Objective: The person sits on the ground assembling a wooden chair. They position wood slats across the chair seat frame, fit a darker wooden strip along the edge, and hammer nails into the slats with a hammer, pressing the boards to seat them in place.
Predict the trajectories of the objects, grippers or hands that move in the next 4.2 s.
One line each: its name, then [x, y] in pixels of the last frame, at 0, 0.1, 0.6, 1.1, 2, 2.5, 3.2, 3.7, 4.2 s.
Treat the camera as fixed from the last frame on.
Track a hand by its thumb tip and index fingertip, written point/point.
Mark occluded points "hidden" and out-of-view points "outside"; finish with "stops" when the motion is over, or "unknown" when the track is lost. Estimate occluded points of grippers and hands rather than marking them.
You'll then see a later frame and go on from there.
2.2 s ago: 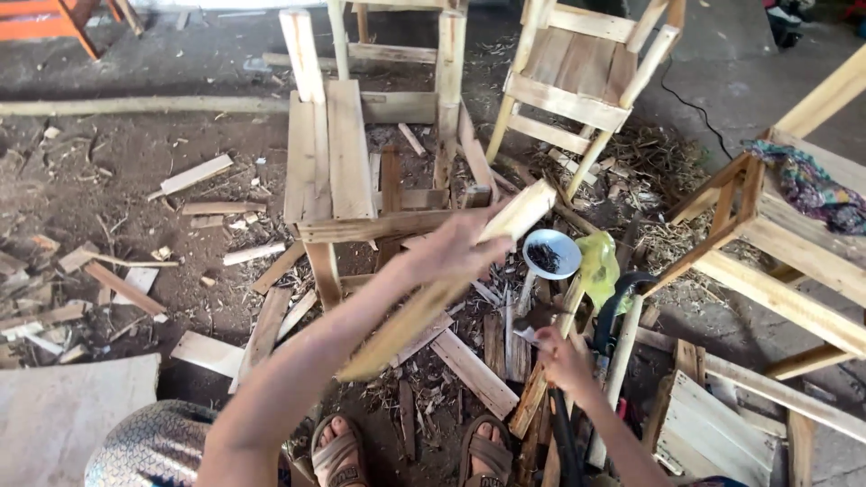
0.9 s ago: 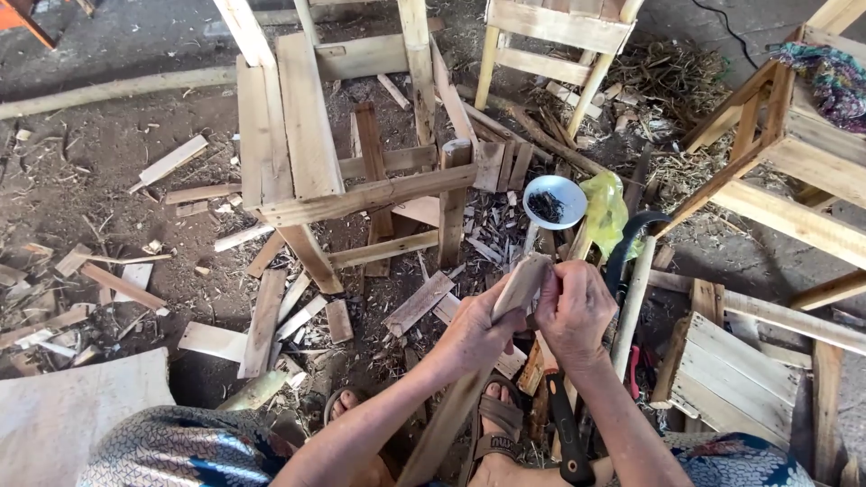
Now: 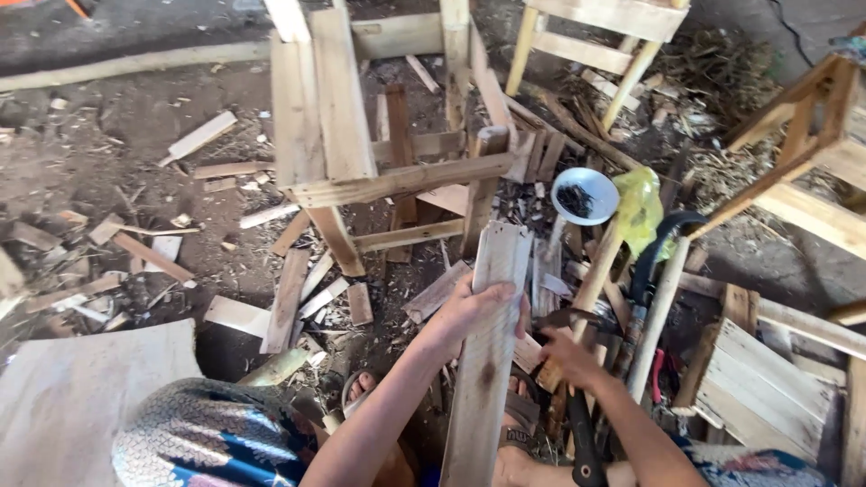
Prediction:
light wooden slat with a dark knot: [486, 363] [471, 363] [456, 360] [481, 369] [554, 403] [474, 400] [456, 402] [456, 402] [433, 405]
claw hammer with black and orange handle: [576, 399] [568, 395] [606, 287] [689, 227] [699, 287] [713, 268] [640, 305] [621, 306] [560, 312]
left hand: [526, 296]/[524, 288] [509, 290]/[508, 282] [496, 291]/[496, 288] [519, 292]/[517, 306] [520, 314]/[551, 341] [490, 289]/[496, 302] [512, 309]/[512, 309] [493, 271]/[487, 266] [444, 372]/[413, 356]
right hand: [539, 335]/[532, 340] [588, 363]/[548, 334] [591, 294]/[591, 309] [640, 249]/[616, 287] [667, 268]/[640, 303] [700, 264]/[665, 302] [610, 292]/[613, 312] [601, 312]/[592, 327] [555, 338]/[566, 328]

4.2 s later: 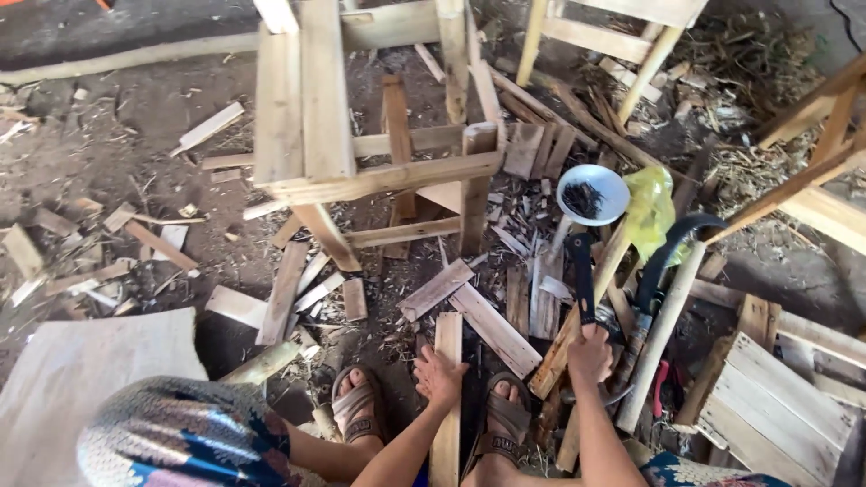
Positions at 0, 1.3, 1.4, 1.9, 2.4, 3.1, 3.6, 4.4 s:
light wooden slat with a dark knot: [447, 403] [423, 221] [395, 198] [398, 87] [378, 97] stops
left hand: [464, 368]/[433, 350] [496, 164]/[426, 133] [479, 114]/[413, 88] [359, 143]/[358, 112] [377, 194]/[363, 131] [379, 192]/[365, 135] [380, 193]/[367, 137] [378, 200]/[370, 135]
right hand: [581, 341]/[593, 331] [479, 298]/[484, 243] [463, 267]/[463, 239] [439, 122]/[443, 114] [401, 131]/[425, 122] [392, 135]/[401, 119] [383, 142]/[388, 117] [386, 129]/[390, 103]

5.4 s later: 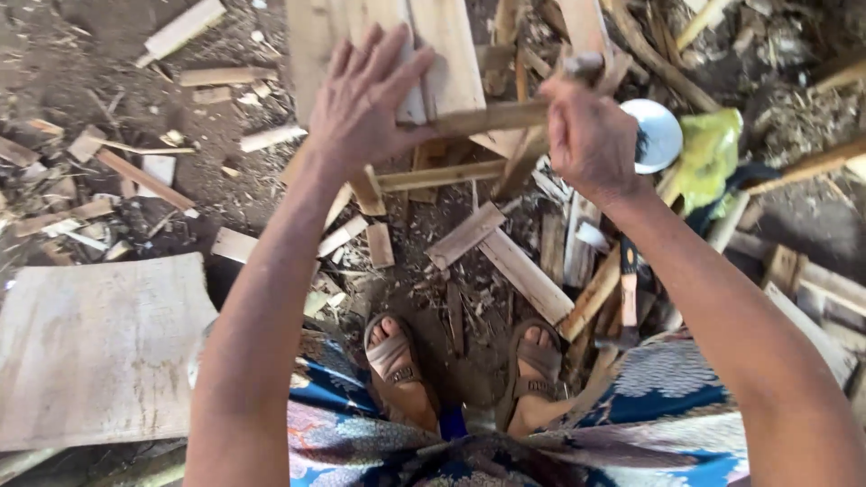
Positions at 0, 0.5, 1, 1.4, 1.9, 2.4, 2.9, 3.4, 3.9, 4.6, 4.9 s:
dark brown wooden strip: [429, 38] [429, 38] [429, 38] [429, 38] [429, 38] [429, 38] [430, 88] [430, 132] [431, 170] outside outside
left hand: [447, 133]/[429, 49] [440, 118]/[424, 29] [426, 125]/[406, 32] [414, 88]/[400, 25] [412, 92]/[400, 37] [409, 84]/[392, 34] [413, 90]/[400, 33] [408, 88]/[392, 26] [405, 94]/[388, 35] [439, 116]/[418, 41] [436, 118]/[416, 44]
right hand: [554, 96]/[544, 93] [645, 258]/[643, 277] [544, 277]/[540, 278] [529, 144]/[522, 149] [534, 101]/[522, 109] [573, 76]/[550, 79] [447, 110]/[442, 101] [364, 87]/[358, 89] [423, 137]/[431, 144] [547, 24]/[546, 12] outside

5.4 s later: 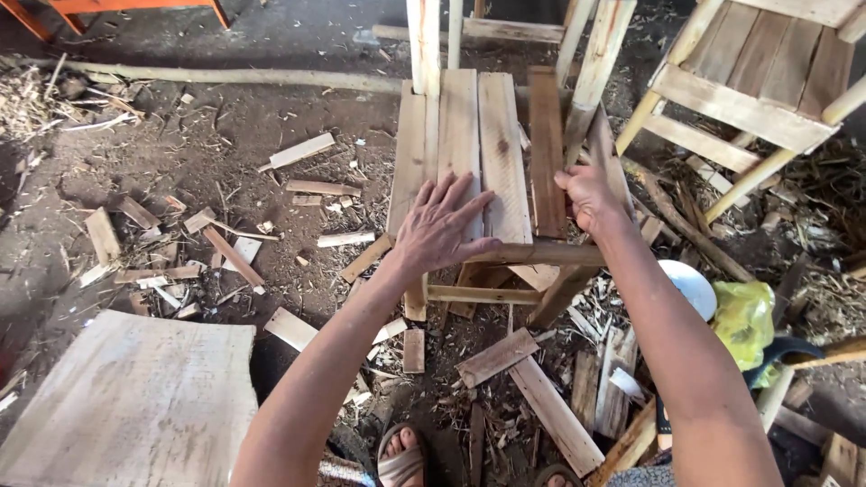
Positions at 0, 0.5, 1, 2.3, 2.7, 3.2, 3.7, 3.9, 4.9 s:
dark brown wooden strip: [547, 153] [540, 162] [565, 169] [567, 164] [567, 164] [567, 164] [571, 167] [565, 168] [616, 186]
right hand: [542, 165]/[559, 153] [547, 179]/[545, 179] [570, 179]/[576, 177] [544, 292]/[542, 308] [511, 265]/[513, 255] [497, 278]/[503, 289] [567, 192]/[576, 170] [564, 185]/[581, 180] [628, 190]/[635, 181]

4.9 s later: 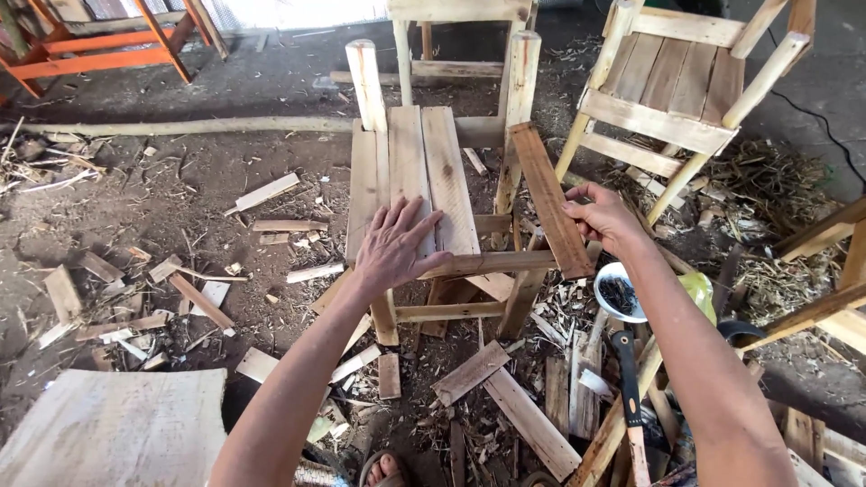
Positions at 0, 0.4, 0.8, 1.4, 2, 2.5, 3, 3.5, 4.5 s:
dark brown wooden strip: [549, 200] [546, 202] [535, 207] [528, 208] [531, 205] [535, 202] [543, 201] [546, 200] [527, 203]
left hand: [449, 258]/[439, 213] [450, 259]/[439, 214] [444, 262]/[438, 217] [448, 222]/[441, 198] [519, 206]/[511, 210] [528, 200]/[519, 209] [525, 191]/[523, 211] [531, 205]/[517, 192] [515, 206]/[502, 190]
right hand: [562, 203]/[568, 195] [558, 205]/[563, 198] [538, 216]/[543, 193] [523, 213]/[528, 193] [536, 206]/[537, 190] [542, 208]/[542, 192] [518, 222]/[535, 193] [554, 214]/[556, 187] [534, 218]/[540, 201]

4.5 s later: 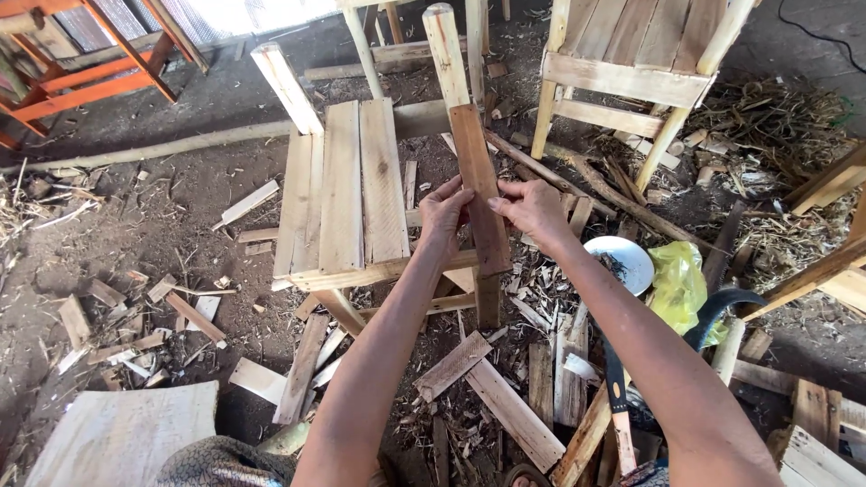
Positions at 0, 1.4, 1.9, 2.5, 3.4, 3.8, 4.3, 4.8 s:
dark brown wooden strip: [479, 189] [483, 192] [487, 190] [489, 189] [496, 178] stops
pale wide wooden slat: [461, 279] [461, 279] [461, 279] [461, 279] [461, 271] [467, 411] [404, 193] [431, 166]
left hand: [473, 192]/[461, 175] [477, 195]/[465, 176] [502, 328]/[507, 325] outside [450, 270]/[458, 274] [461, 480]/[451, 430] [407, 266]/[389, 226] [434, 211]/[415, 188]
right hand: [493, 204]/[501, 184] [496, 205]/[502, 190] [499, 203]/[504, 189] [504, 207]/[508, 191] [507, 192]/[518, 179] [509, 197]/[514, 182] stops

